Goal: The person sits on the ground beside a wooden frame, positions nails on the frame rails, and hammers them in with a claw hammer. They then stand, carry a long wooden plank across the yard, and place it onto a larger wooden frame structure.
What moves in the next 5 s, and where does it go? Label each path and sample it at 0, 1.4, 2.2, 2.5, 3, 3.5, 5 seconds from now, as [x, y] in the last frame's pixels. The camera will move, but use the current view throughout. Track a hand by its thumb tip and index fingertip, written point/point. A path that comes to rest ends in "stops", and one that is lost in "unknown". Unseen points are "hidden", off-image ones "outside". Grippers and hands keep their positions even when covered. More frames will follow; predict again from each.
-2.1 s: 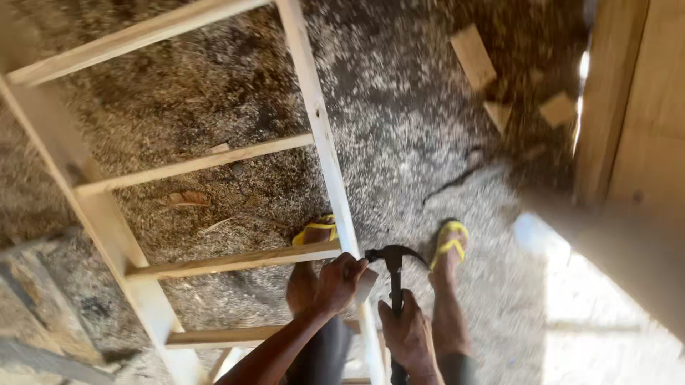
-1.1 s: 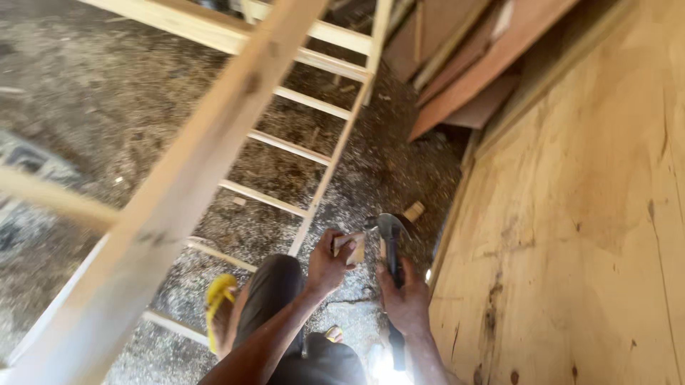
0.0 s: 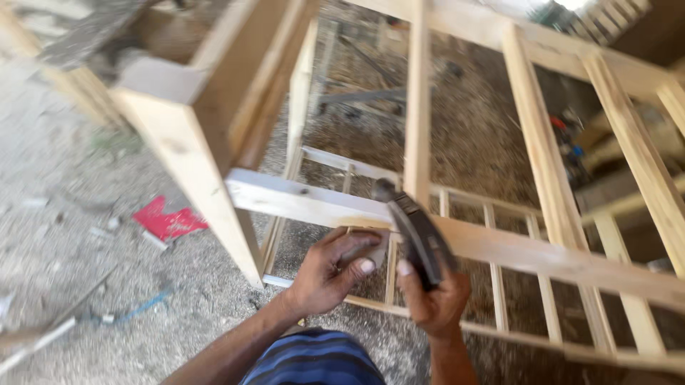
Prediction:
claw hammer with black handle: [422, 248] [13, 124] outside outside outside outside outside
small square wood block: [367, 246] [13, 119] outside outside outside outside outside
left hand: [372, 265]/[377, 243] [21, 127]/[26, 129] outside outside outside outside outside
right hand: [408, 266]/[412, 241] [32, 145]/[33, 129] outside outside outside outside outside

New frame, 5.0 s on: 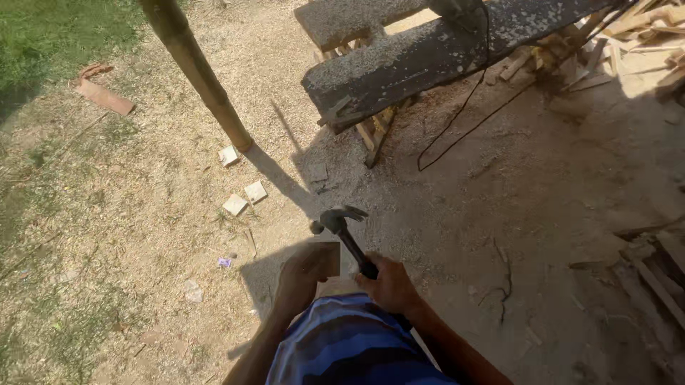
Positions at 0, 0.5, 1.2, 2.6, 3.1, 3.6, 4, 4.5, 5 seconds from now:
claw hammer with black handle: [358, 253] [353, 186] [371, 185] [351, 159] [421, 220] [519, 337] outside outside outside
small square wood block: [325, 259] hidden hidden hidden [394, 205] [488, 299] [579, 347] outside outside
left hand: [320, 260]/[328, 246] [345, 173]/[348, 179] [367, 172]/[364, 181] [347, 146]/[346, 157] [393, 205]/[409, 185] [487, 301]/[505, 283] [580, 350]/[603, 346] outside outside
right hand: [354, 275]/[366, 272] [338, 197]/[351, 202] [356, 197]/[366, 203] [333, 167]/[342, 174] [402, 225]/[411, 234] [495, 328]/[496, 339] outside outside outside

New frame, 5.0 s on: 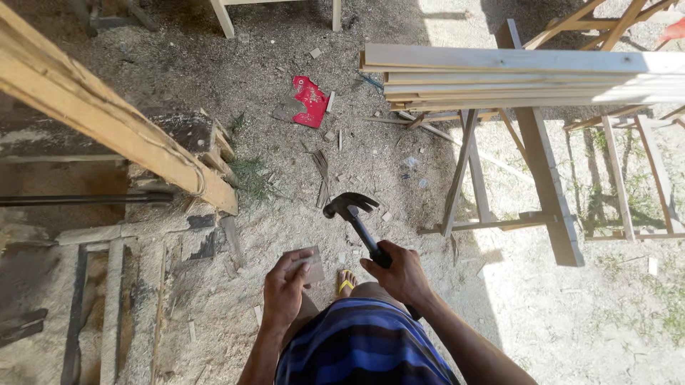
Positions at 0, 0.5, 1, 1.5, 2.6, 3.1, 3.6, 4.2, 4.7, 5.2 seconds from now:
claw hammer with black handle: [369, 242] [338, 128] [293, 44] outside outside outside outside outside outside outside
small square wood block: [307, 265] [291, 123] [237, 24] outside outside outside outside outside outside outside
left hand: [306, 265]/[311, 253] [297, 132]/[292, 119] [245, 37]/[241, 35] outside outside outside outside outside outside outside
right hand: [364, 261]/[378, 265] [326, 125]/[337, 135] [281, 33]/[290, 41] outside outside outside outside outside outside outside

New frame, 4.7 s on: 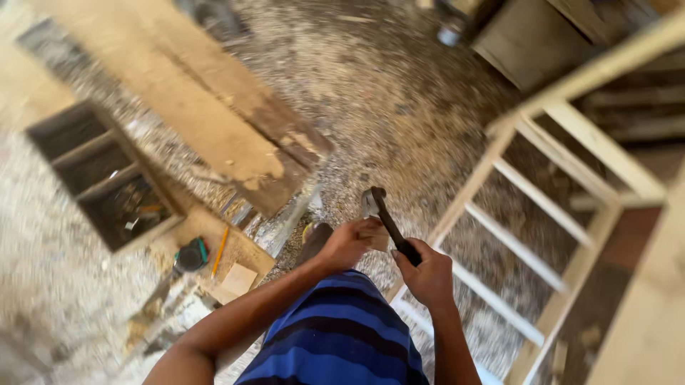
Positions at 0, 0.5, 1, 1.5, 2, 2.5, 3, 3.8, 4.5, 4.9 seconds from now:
claw hammer with black handle: [396, 235] [272, 136] [242, 122] [242, 122] hidden hidden hidden hidden hidden hidden
small square wood block: [376, 236] [242, 155] [223, 163] [223, 163] hidden hidden hidden hidden hidden hidden
left hand: [371, 241]/[377, 226] [247, 162]/[225, 153] [237, 179]/[223, 186] [273, 294]/[264, 312] outside outside outside outside outside outside
right hand: [394, 251]/[401, 242] [273, 142]/[278, 134] [234, 157]/[224, 149] [253, 265]/[235, 271] outside outside outside outside outside outside

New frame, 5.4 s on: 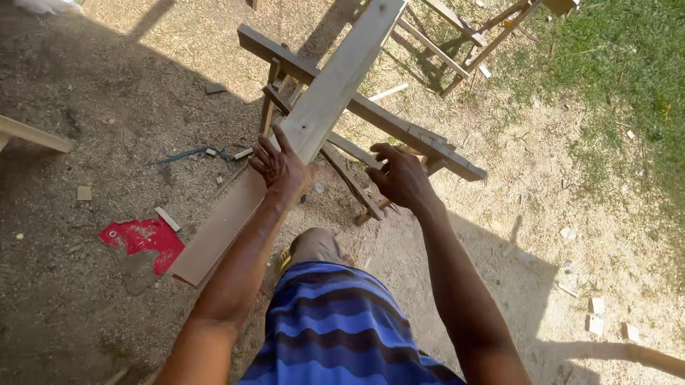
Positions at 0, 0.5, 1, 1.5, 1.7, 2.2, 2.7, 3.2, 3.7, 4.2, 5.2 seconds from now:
stack of long wooden planks: [337, 86] [337, 86] [337, 86] [350, 96] [348, 99] [339, 108] [332, 96] [337, 98] [302, 126] [266, 165] [23, 254]
left hand: [319, 168]/[271, 123] [340, 127]/[291, 82] [354, 112]/[320, 73] [351, 111]/[330, 85] [343, 120]/[323, 92] [295, 178]/[268, 147] [325, 134]/[298, 88] [325, 140]/[299, 105] [265, 182]/[246, 142] [206, 233]/[192, 190] outside
right hand: [366, 169]/[372, 150] [367, 98]/[358, 68] [375, 47]/[350, 30] [374, 57]/[360, 46] [370, 69]/[349, 57] [359, 72]/[326, 61] [361, 71]/[319, 53] [363, 63]/[343, 57] [323, 79]/[334, 35] [291, 95]/[287, 98] [0, 164]/outside

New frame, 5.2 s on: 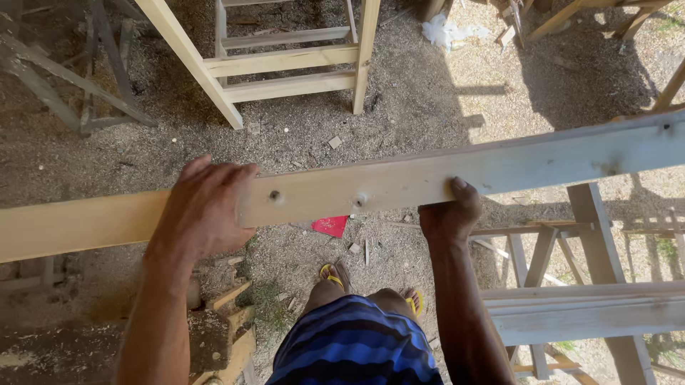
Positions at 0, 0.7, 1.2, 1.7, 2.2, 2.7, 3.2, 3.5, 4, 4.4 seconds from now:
stack of long wooden planks: [348, 190] [244, 111] outside outside outside outside outside outside outside outside
left hand: [245, 232]/[248, 165] [190, 166]/[185, 133] outside outside outside outside outside outside outside outside
right hand: [456, 180]/[442, 162] [350, 66]/[330, 65] outside outside outside outside outside outside outside outside

